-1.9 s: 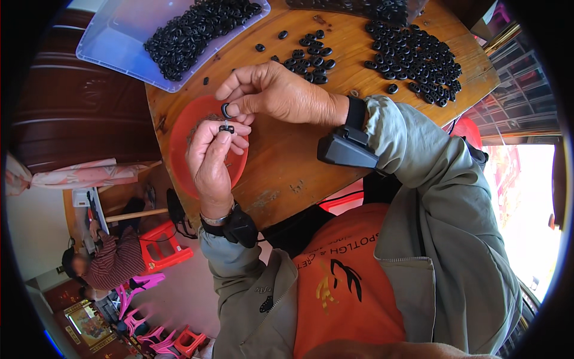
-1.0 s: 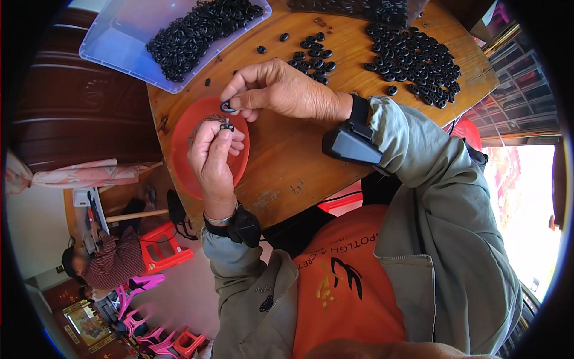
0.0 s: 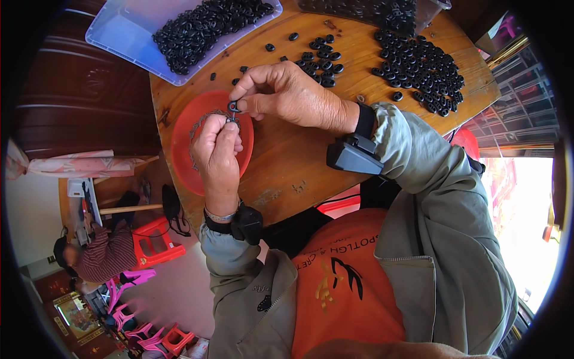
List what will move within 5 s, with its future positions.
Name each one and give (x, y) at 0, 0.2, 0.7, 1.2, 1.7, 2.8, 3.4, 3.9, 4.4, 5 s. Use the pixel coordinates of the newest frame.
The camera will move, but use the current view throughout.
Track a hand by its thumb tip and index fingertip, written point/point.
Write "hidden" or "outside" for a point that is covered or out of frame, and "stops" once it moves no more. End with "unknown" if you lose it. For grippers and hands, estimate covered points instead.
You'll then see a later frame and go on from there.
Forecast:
black oval plastic shell: (234, 107) (239, 107) (238, 110) (235, 113) (235, 112) (241, 114) (242, 117) (242, 120) (242, 118) hidden
left hand: (230, 124)/(235, 130) (231, 125)/(235, 132) (232, 125)/(238, 132) (232, 123)/(235, 133) (235, 120)/(240, 130) (230, 119)/(242, 125) (228, 118)/(243, 120) (229, 120)/(244, 121) (228, 121)/(240, 131) (188, 125)/(201, 127)
right hand: (241, 106)/(235, 104) (246, 103)/(237, 104) (243, 109)/(237, 109) (243, 114)/(238, 111) (245, 115)/(236, 109) (247, 128)/(236, 109) (247, 129)/(237, 115) (248, 128)/(239, 117) (246, 127)/(235, 120) outside

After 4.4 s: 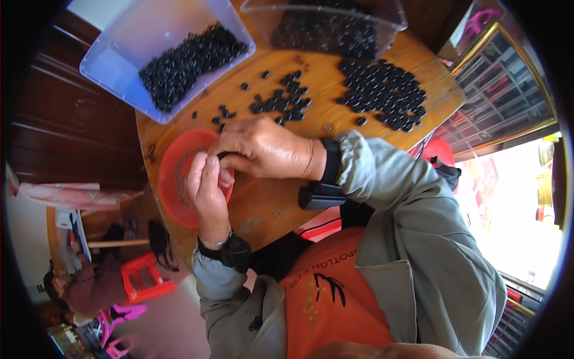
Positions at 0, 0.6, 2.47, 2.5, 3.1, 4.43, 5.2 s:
small black plastic plunger: hidden hidden (191, 149) (192, 148) (173, 160) (155, 165) (156, 164)
left hand: (210, 157)/(222, 166) (175, 161)/(187, 164) (195, 152)/(203, 156) (195, 152)/(203, 155) (173, 162)/(184, 168) (155, 166)/(166, 173) (156, 166)/(166, 169)
right hand: (226, 162)/(217, 156) (248, 5)/outside (197, 147)/(194, 145) (197, 147)/(194, 145) (216, 154)/(209, 153) (210, 154)/(211, 150) (218, 146)/(215, 143)

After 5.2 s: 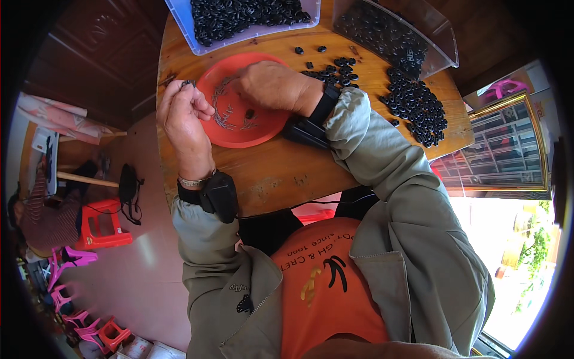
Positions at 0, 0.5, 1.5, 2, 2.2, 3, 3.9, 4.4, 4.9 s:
small black plastic plunger: (187, 83) (191, 83) (194, 84) (196, 85) (200, 82) (211, 85) (227, 85) (237, 88) (242, 90)
tiny metal spring: hidden hidden hidden hidden hidden (222, 81) (233, 79) (244, 76) (245, 83)
left hand: (187, 85)/(197, 93) (189, 85)/(198, 93) (192, 84)/(201, 94) (196, 85)/(205, 94) (198, 84)/(207, 92) (206, 86)/(216, 85) (225, 86)/(236, 92) (236, 90)/(241, 98) (242, 91)/(244, 99)
right hand: (249, 97)/(245, 93) (247, 97)/(243, 93) (248, 98)/(250, 97) (250, 94)/(251, 91) (246, 96)/(250, 94) (233, 83)/(233, 78) (242, 72)/(238, 76) (251, 76)/(248, 81) (250, 81)/(248, 87)

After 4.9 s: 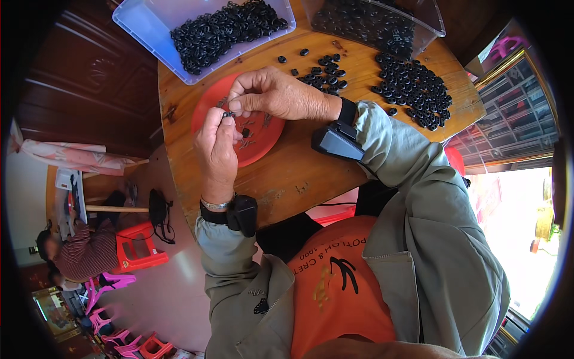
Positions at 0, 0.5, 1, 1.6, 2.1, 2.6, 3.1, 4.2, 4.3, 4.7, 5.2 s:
small black plastic plunger: (229, 115) (231, 115) (234, 115) (232, 113) (231, 114) (237, 121) hidden hidden (250, 120) (235, 118) (225, 119)
tiny metal spring: (228, 109) hidden hidden (230, 108) (232, 110) hidden hidden hidden hidden (240, 112) (229, 115)
left hand: (228, 117)/(234, 122) (232, 116)/(235, 125) (234, 116)/(236, 124) (231, 114)/(239, 122) (231, 114)/(234, 122) (238, 121)/(240, 125) (249, 121)/(250, 120) (250, 123)/(251, 127) (250, 124)/(250, 128) (237, 121)/(239, 131) (226, 121)/(232, 129)
right hand: (231, 107)/(233, 112) (233, 110)/(237, 109) (239, 111)/(243, 108) (234, 108)/(236, 111) (239, 109)/(242, 108) (246, 118)/(246, 114) (260, 115)/(247, 111) (262, 112)/(257, 111) (262, 115)/(256, 113) (278, 68)/(275, 65) (297, 91)/(291, 86)

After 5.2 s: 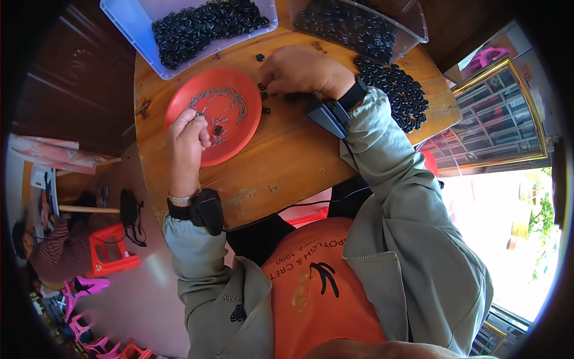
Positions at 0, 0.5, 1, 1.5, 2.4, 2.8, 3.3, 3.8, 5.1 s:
small black plastic plunger: (199, 115) (186, 113) (196, 113) (227, 119) (207, 116) stops
tiny metal spring: (204, 110) (189, 108) (200, 108) (231, 114) (210, 110) (208, 110) stops
black oval plastic shell: hidden hidden (261, 95) (226, 108) (215, 112) (214, 116) (213, 115) (217, 107) (215, 102)
left hand: (200, 117)/(205, 125) (187, 116)/(193, 122) (195, 114)/(203, 122) (226, 120)/(227, 123) (202, 116)/(214, 120) (198, 117)/(211, 119) (196, 115)/(208, 119) (195, 116)/(209, 121) (201, 113)/(213, 117)
right hand: (274, 89)/(269, 84) (264, 92)/(263, 89) (269, 98)/(265, 91) (235, 112)/(231, 105) (223, 122)/(213, 111) (223, 129)/(214, 116) (223, 129)/(213, 117) (220, 105)/(212, 111) (223, 108)/(216, 100)

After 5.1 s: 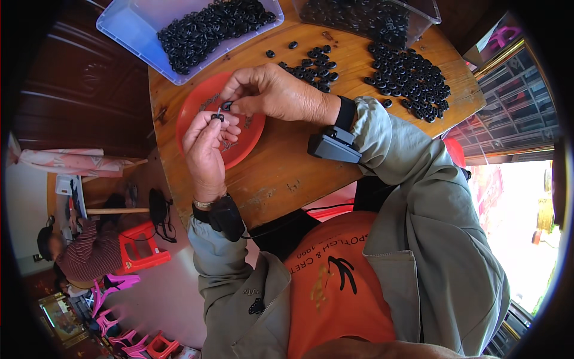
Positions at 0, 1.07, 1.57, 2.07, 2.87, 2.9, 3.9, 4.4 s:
small black plastic plunger: (217, 118) (220, 116) (222, 116) (222, 114) (229, 116) stops
left hand: (214, 118)/(226, 120) (220, 117)/(227, 121) (223, 117)/(230, 123) (223, 116)/(230, 122) (230, 117)/(233, 128) stops

